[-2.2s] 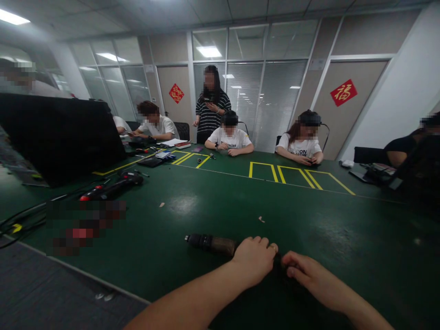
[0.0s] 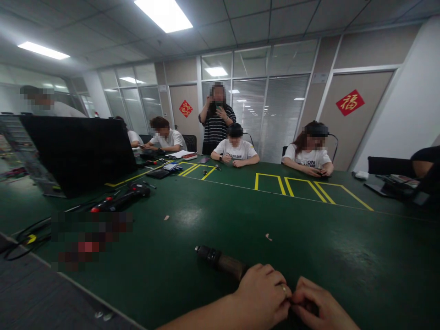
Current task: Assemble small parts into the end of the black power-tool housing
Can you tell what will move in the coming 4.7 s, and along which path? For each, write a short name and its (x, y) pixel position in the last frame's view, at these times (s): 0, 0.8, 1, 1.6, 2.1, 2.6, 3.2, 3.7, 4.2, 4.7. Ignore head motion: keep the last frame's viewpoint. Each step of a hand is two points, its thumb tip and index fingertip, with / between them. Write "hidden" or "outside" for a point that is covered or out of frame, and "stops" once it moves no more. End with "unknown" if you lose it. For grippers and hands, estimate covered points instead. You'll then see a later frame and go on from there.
left hand: (291, 307)/(287, 299) (289, 301)/(286, 300) (290, 304)/(287, 302) (289, 307)/(286, 300) (290, 306)/(286, 301) (289, 305)/(285, 299) (291, 303)/(285, 297) (290, 304)/(287, 298) (288, 300)/(288, 289) (286, 297)/(285, 294)

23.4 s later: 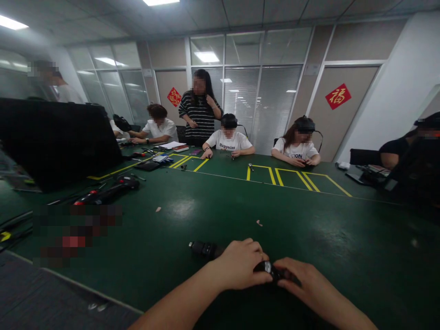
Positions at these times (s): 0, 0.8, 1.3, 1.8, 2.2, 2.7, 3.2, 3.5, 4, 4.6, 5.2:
small metal-tipped part: hidden hidden hidden hidden (295, 262) (291, 261) (287, 261) (284, 261) (281, 267) (281, 273) (278, 276)
left hand: (273, 282)/(270, 265) (277, 284)/(271, 271) (277, 283)/(272, 272) (275, 270)/(271, 264) (277, 276)/(272, 270) (274, 276)/(272, 270) (274, 279)/(272, 272) (277, 276)/(273, 269) (278, 281)/(273, 275) (280, 278)/(275, 272) (275, 279)/(275, 274)

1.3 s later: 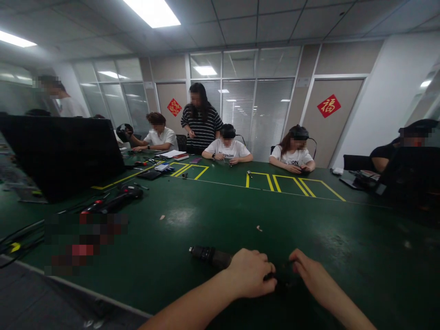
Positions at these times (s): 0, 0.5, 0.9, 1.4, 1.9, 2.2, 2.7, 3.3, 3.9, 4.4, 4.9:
small metal-tipped part: hidden hidden (293, 264) (290, 263) (286, 263) (283, 262) (281, 269) (280, 275) (278, 277) hidden hidden
left hand: (277, 284)/(273, 274) (275, 271)/(272, 267) (277, 277)/(273, 272) (275, 277)/(273, 272) (274, 280)/(273, 274) (277, 277)/(273, 271) (278, 282)/(274, 276) (280, 279)/(275, 274) (275, 280)/(275, 275) stops

